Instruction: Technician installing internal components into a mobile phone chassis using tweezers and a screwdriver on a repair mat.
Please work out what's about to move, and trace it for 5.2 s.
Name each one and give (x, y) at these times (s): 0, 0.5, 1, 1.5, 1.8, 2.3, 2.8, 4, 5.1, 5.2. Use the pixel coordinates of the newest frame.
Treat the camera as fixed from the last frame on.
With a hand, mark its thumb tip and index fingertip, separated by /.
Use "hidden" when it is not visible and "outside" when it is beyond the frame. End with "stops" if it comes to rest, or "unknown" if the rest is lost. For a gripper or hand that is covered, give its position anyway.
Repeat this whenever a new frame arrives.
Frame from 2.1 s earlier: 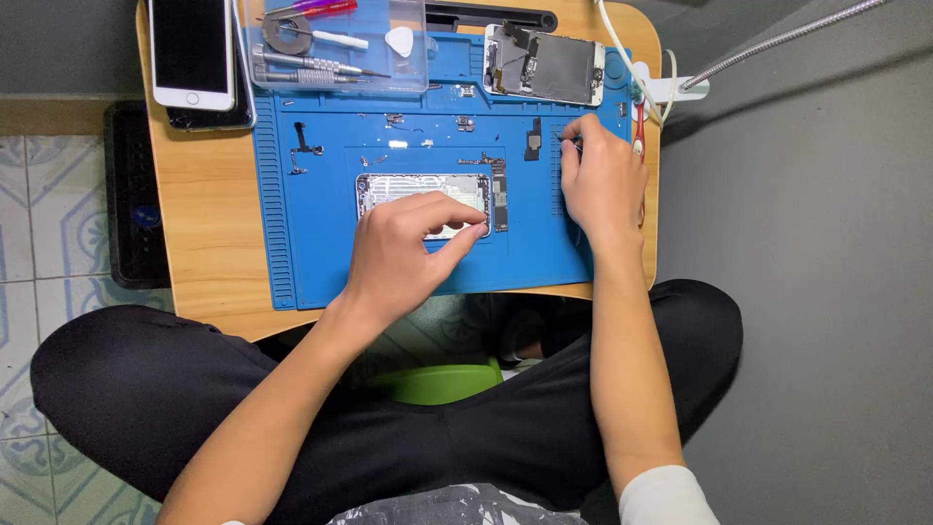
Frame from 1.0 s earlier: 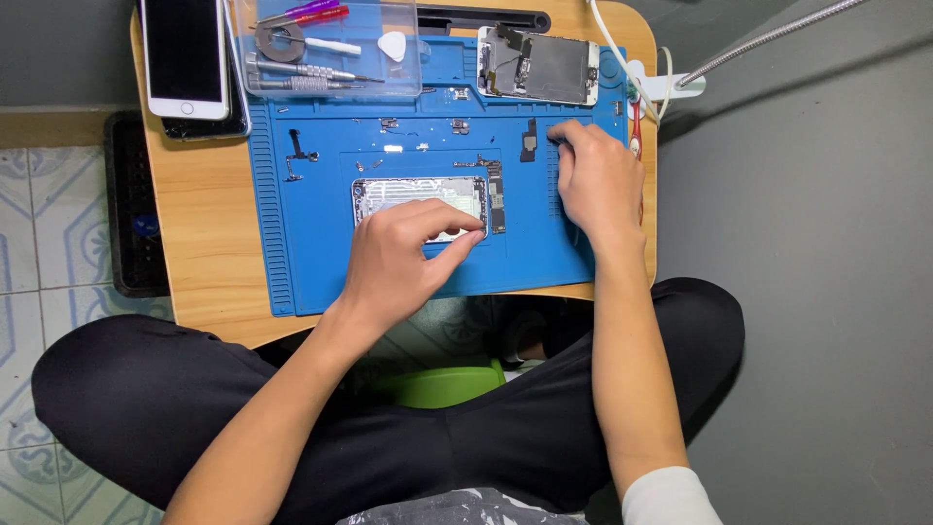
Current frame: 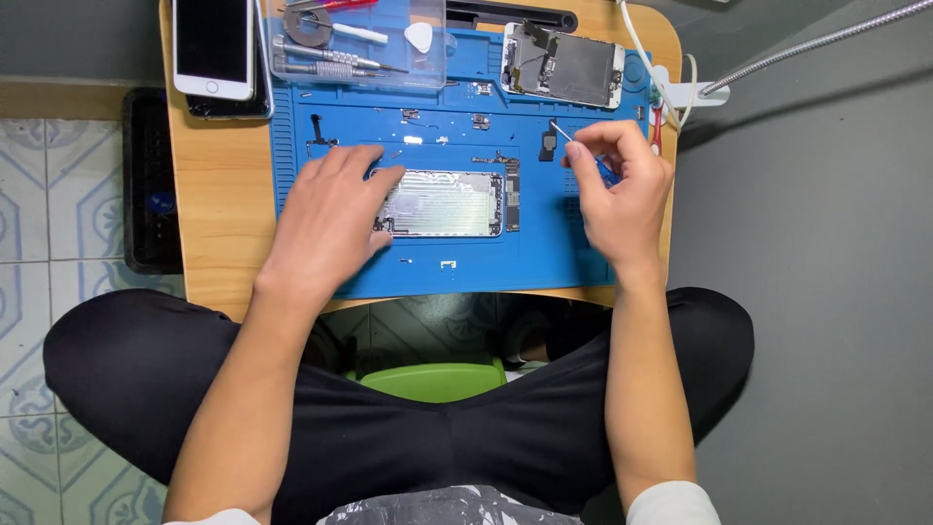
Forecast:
blue-handled small screwdriver: (598, 163) (617, 150) (617, 144) (609, 149) (611, 150) (604, 151) (599, 154) (589, 156) stops
left hand: (379, 238)/(395, 175) (386, 235)/(396, 172) (369, 160)/(368, 159) (373, 152)/(372, 149) (377, 146)/(373, 148) (385, 158)/(386, 158) (361, 143)/(380, 154) (376, 139)/(388, 154) (381, 152)/(372, 155) (380, 151)/(374, 156)
right hand: (574, 137)/(573, 138) (586, 135)/(590, 130) (597, 134)/(599, 124) (586, 138)/(586, 127) (587, 141)/(589, 134) (580, 139)/(581, 128) (573, 143)/(576, 139) (564, 147)/(565, 140) stops

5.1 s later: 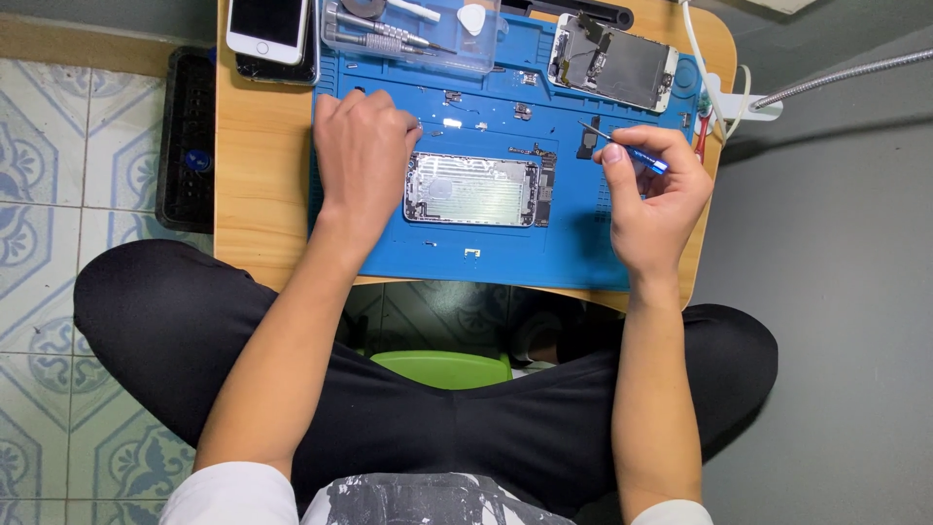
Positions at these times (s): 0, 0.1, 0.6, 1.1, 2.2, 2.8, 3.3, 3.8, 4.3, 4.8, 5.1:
blue-handled small screwdriver: (636, 155) (637, 154) (636, 155) (627, 155) (629, 155) (623, 154) (629, 140) (597, 151) (495, 176) (488, 178) (484, 174)
left hand: (419, 132)/(409, 133) (417, 130)/(411, 134) (414, 125)/(412, 130) (425, 124)/(410, 136) (405, 133)/(400, 135) (419, 216)/(416, 157) (422, 212)/(412, 152) (423, 191)/(420, 159) (420, 191)/(420, 169) (414, 210)/(421, 154) (397, 195)/(419, 150)
right hand: (609, 143)/(613, 137) (611, 143)/(614, 137) (610, 144)/(612, 137) (603, 145)/(605, 139) (604, 139)/(601, 131) (598, 144)/(594, 133) (622, 133)/(613, 114) (575, 152)/(616, 111) (471, 188)/(486, 165) (473, 182)/(484, 168) (468, 178)/(484, 159)

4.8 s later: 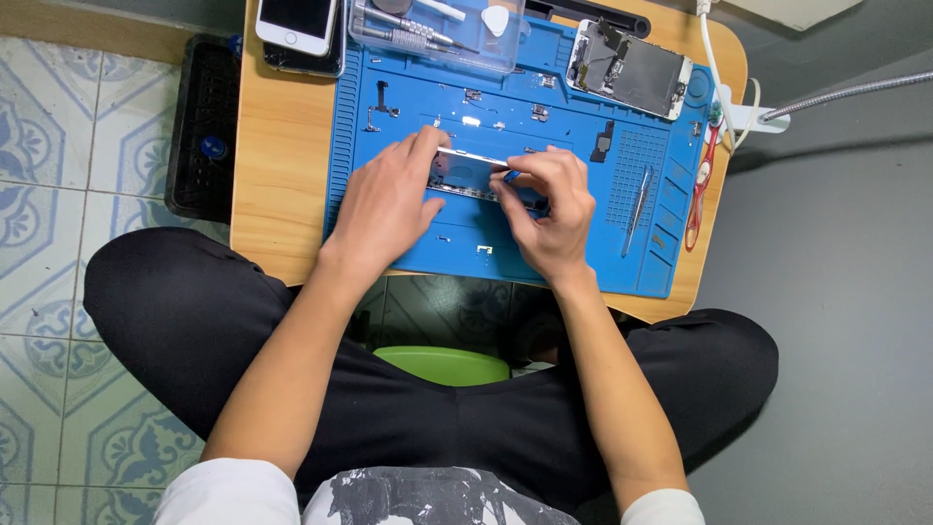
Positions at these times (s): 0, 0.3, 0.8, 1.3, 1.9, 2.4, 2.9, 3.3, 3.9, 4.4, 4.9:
blue-handled small screwdriver: (510, 175) (507, 171) (454, 159) (453, 156) (453, 155) (453, 154) hidden hidden hidden hidden hidden
left hand: (433, 204)/(445, 149) (417, 188)/(443, 145) stops
right hand: (495, 178)/(508, 165) (490, 174)/(508, 156) (436, 160)/(460, 154) (434, 154)/(457, 146) (434, 153)/(455, 145) (434, 153)/(455, 145) (438, 151)/(451, 146) (436, 146)/(448, 144) (437, 151)/(436, 146) (432, 162)/(431, 147) (443, 163)/(440, 142)

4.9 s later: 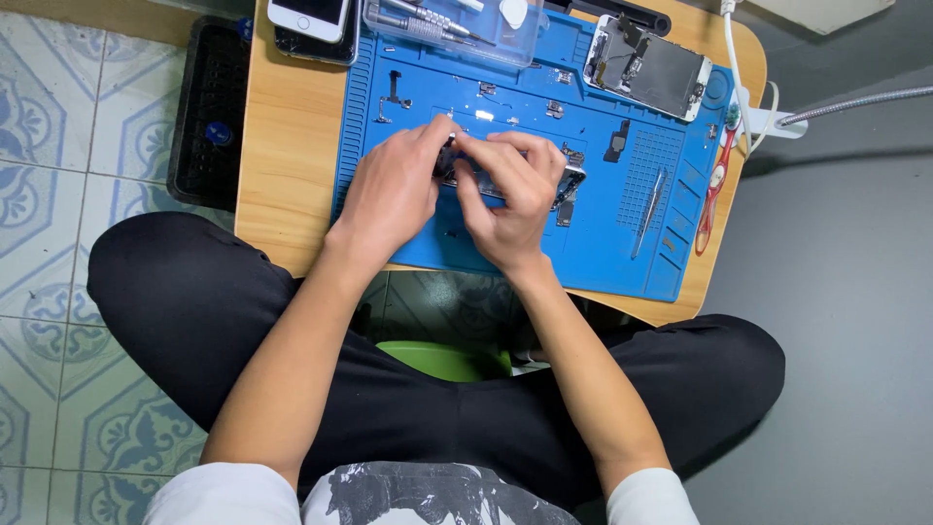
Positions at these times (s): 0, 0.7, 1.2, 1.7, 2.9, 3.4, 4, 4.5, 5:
blue-handled small screwdriver: hidden hidden hidden (549, 149) (654, 128) (616, 140) (554, 152) (587, 116) hidden
left hand: (428, 175)/(451, 142) (426, 173)/(452, 135) (429, 178)/(453, 130) (422, 187)/(456, 114) (436, 206)/(452, 143) (465, 191)/(475, 143) (500, 167)/(510, 167) (512, 170)/(498, 178) (523, 185)/(503, 189)
right hand: (458, 157)/(456, 135) (462, 161)/(461, 138) (476, 156)/(482, 132) (562, 139)/(568, 116) (680, 124)/(693, 100) (635, 132)/(649, 111) (569, 143)/(583, 122) (602, 112)/(609, 113) (465, 7)/outside

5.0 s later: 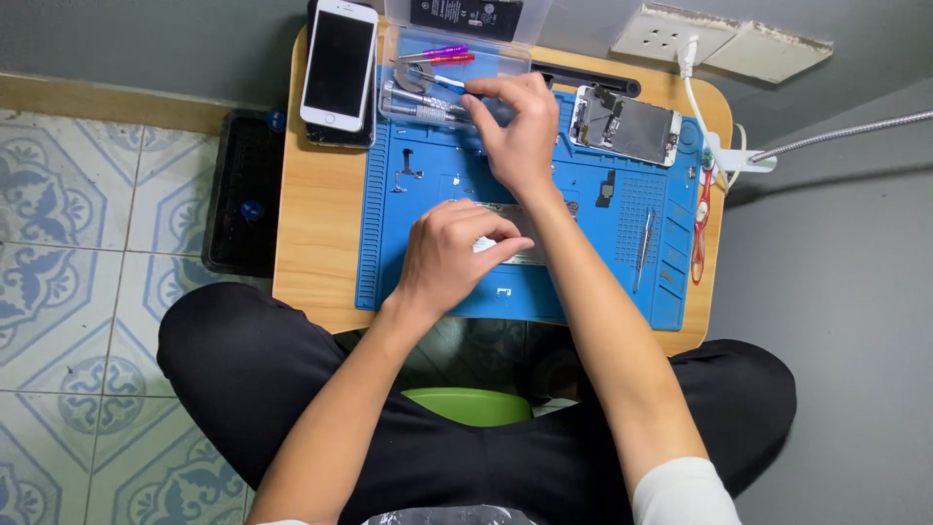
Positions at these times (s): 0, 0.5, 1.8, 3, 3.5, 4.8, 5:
metal tweezers: (643, 251) (643, 251) (643, 251) (605, 249) (618, 246) (608, 247) (607, 244)
left hand: (529, 239)/(511, 243) (523, 236)/(506, 240) (537, 239)/(536, 244) (548, 242)/(546, 243) (554, 248)/(549, 248) (550, 254)/(549, 253) (550, 255)/(549, 256)
right hand: (466, 96)/(466, 88) (462, 95)/(459, 92) (659, 235)/(667, 250) (585, 243)/(590, 233) (617, 239)/(603, 242) (598, 241)/(590, 250) (596, 234)/(586, 245)

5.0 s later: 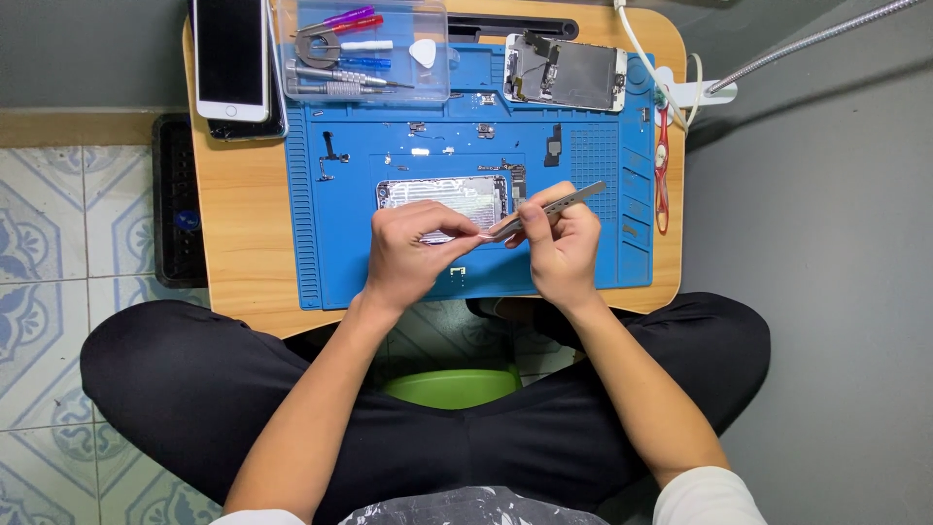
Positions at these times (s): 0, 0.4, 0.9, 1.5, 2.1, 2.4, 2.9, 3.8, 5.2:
metal tweezers: (550, 209) (543, 203) (541, 203) (540, 202) (557, 191) (642, 144) (629, 132) (637, 136) hidden
left hand: (483, 230)/(479, 232) (485, 231)/(481, 233) (485, 234)/(481, 234) (485, 235)/(481, 235) (471, 219)/(473, 216) (453, 213)/(454, 208) (452, 216)/(453, 209) (391, 242)/(391, 191) (377, 252)/(376, 188)
right hand: (524, 201)/(519, 214) (520, 195)/(515, 210) (519, 197)/(514, 210) (516, 197)/(511, 212) (538, 179)/(532, 194) (624, 127)/(612, 139) (616, 114)/(606, 127) (622, 119)/(611, 127) (445, 244)/(433, 242)

